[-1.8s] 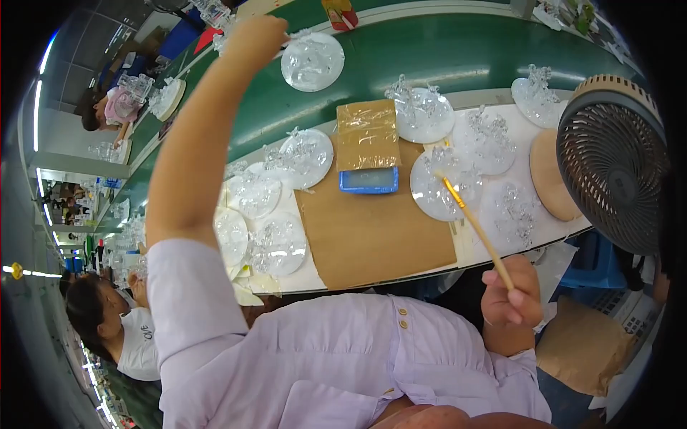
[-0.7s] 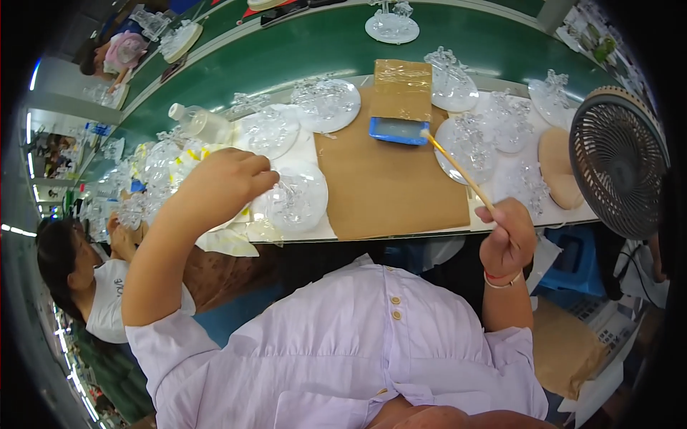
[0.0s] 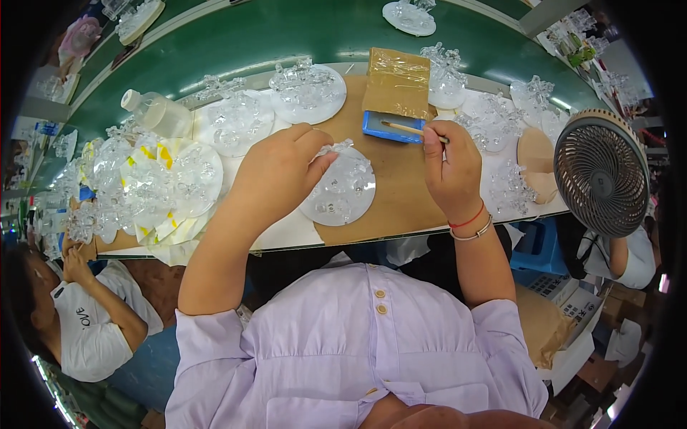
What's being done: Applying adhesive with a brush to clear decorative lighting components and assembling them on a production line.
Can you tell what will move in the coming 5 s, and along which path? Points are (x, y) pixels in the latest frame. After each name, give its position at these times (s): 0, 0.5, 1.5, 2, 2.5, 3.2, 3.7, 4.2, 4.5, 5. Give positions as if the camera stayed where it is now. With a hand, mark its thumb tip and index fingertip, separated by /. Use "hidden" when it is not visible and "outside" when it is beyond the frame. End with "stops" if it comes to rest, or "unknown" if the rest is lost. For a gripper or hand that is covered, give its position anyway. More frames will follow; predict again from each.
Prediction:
wooden-handled glue brush: (414, 131) (425, 131) (397, 224) (381, 207) (379, 197) (389, 194) (355, 199) (353, 212) (352, 193) (366, 172)
clear ornament on round white base: (337, 184) (350, 184) (352, 177) (346, 176) (338, 178) stops
left hand: (329, 158)/(326, 142) (340, 163)/(335, 152) (314, 184)/(314, 166) (313, 180)/(315, 167) (318, 182)/(319, 168) (321, 182)/(323, 168) unknown
right hand: (428, 132)/(430, 129) (441, 128)/(443, 128) (414, 253)/(421, 242) (392, 234)/(395, 228) (404, 203)/(403, 198) (419, 194)/(418, 187) (372, 202)/(368, 199) (365, 239)/(368, 234) (363, 200)/(367, 199) (366, 169)/(379, 167)

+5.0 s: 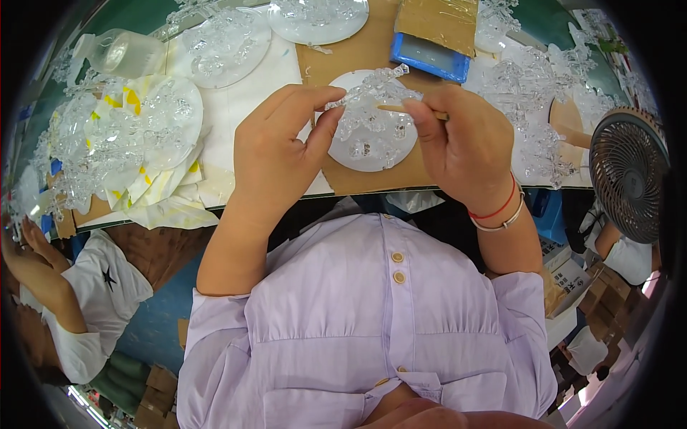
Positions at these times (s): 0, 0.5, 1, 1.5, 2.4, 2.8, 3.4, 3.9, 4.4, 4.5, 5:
wooden-handled glue brush: (406, 109) (455, 172) (473, 70) (485, 73) (446, 175) (432, 161) (422, 125) (384, 101) (381, 103) (390, 99) (407, 105)
right hand: (406, 105)/(425, 105) (508, 236)/(502, 215) (495, 77)/(496, 74) (517, 82)/(512, 78) (480, 208)/(484, 200) (458, 182)/(463, 179) (449, 141)/(453, 136) (387, 95)/(400, 93) (382, 85)/(400, 87) (389, 81)/(407, 84) (413, 95)/(425, 100)

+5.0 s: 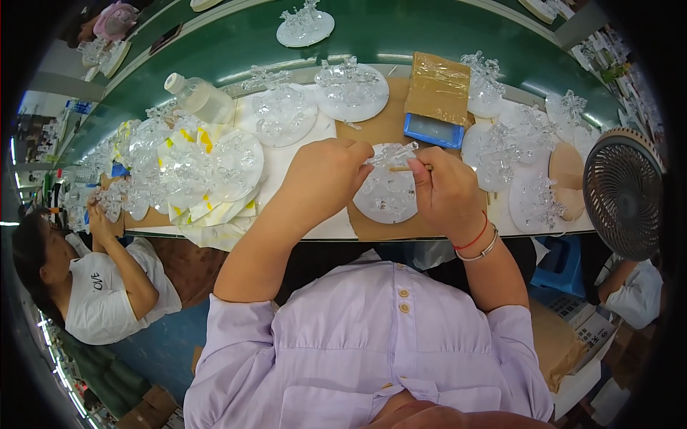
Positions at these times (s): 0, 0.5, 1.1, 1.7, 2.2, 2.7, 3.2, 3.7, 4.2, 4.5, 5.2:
wooden-handled glue brush: (406, 167) (419, 176) (434, 182) (428, 175) (444, 173) (453, 181) (450, 183) (441, 213) (430, 230) (431, 230) (442, 207)
left hand: (369, 171)/(364, 160) (373, 167)/(368, 159) (372, 168)/(368, 160) (366, 168)/(364, 159) (361, 170)/(357, 161) (351, 168)/(346, 158) (351, 168)/(345, 157) (352, 167)/(346, 157) (350, 171)/(344, 163) (347, 181)/(341, 165) (359, 166)/(369, 151)
right hand: (410, 160)/(418, 163) (429, 174)/(438, 174) (442, 176)/(451, 178) (432, 176)/(439, 173) (452, 171)/(458, 169) (460, 185)/(466, 182) (458, 192)/(463, 187) (445, 242)/(453, 236) (431, 264)/(443, 255) (439, 256)/(447, 251) (452, 220)/(458, 218)

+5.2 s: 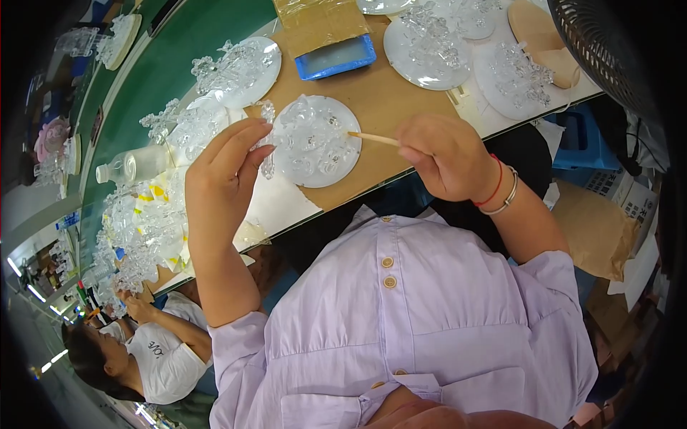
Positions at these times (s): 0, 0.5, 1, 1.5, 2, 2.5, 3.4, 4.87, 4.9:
wooden-handled glue brush: (382, 139) (390, 147) (390, 154) (386, 143) (391, 164) (389, 143) (384, 151) (397, 172) (396, 173)
clear ornament on round white base: (313, 140) (320, 148) (318, 149) (318, 148) (322, 150) (322, 149) (324, 142) (329, 146) (329, 147)
left hand: (268, 147)/(265, 128) (271, 170)/(265, 147) (273, 173)/(259, 148) (274, 172)/(261, 147) (287, 178)/(272, 156) (294, 171)/(275, 153) (312, 168)/(287, 149) (328, 173)/(317, 160) (328, 173)/(318, 159)
right hand: (403, 148)/(407, 144) (400, 156)/(409, 150) (403, 167)/(407, 157) (402, 154)/(406, 147) (414, 183)/(416, 176) (409, 159)/(412, 152) (406, 159)/(410, 157) (420, 188)/(420, 183) (419, 191)/(419, 187)

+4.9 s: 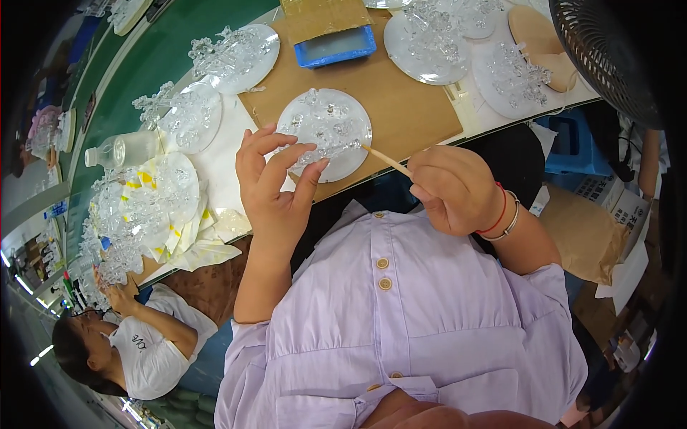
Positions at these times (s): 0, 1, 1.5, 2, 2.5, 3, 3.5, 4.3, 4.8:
wooden-handled glue brush: (392, 163) (417, 140) (368, 33) (423, 105) (380, 134) (380, 118) (382, 118) (364, 167) (383, 125)
clear ornament on round white base: (324, 135) (321, 139) (303, 129) (303, 129) (307, 130) (307, 130) (308, 131) stops
left hand: (321, 162)/(312, 147) (308, 190)/(288, 148) (312, 170)/(281, 141) (318, 167)/(288, 140) (322, 169)/(291, 144) (330, 165)/(298, 141) (306, 168)/(281, 146) (306, 163)/(295, 153) (305, 162)/(296, 153)
right hand: (415, 183)/(416, 177) (459, 149)/(452, 146) (383, 21)/(383, 18) (485, 113)/(477, 100) (400, 136)/(397, 133) (401, 120)/(400, 117) (405, 120)/(402, 117) (390, 181)/(387, 175) (406, 128)/(403, 125)

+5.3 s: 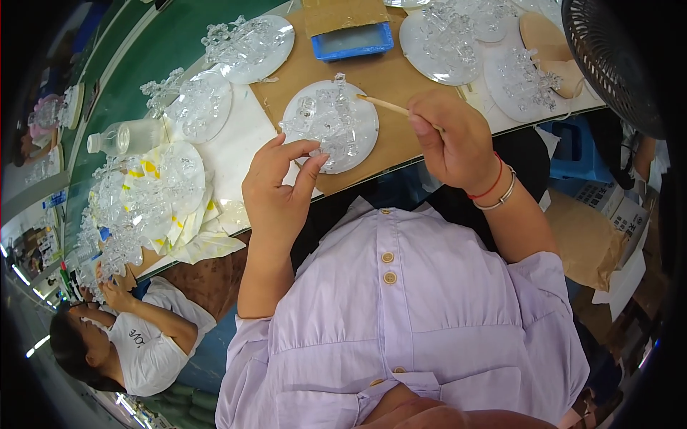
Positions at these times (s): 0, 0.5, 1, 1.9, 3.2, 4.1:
wooden-handled glue brush: (395, 108) (404, 116) (415, 137) (417, 138) (414, 102) (543, 109)
clear ornament on round white base: (329, 125) (334, 126) (339, 128) (345, 128) (359, 122) outside
right hand: (417, 115)/(415, 111) (428, 123)/(427, 119) (440, 146)/(439, 143) (442, 143)/(441, 140) (433, 110)/(436, 102) (598, 212)/(588, 174)

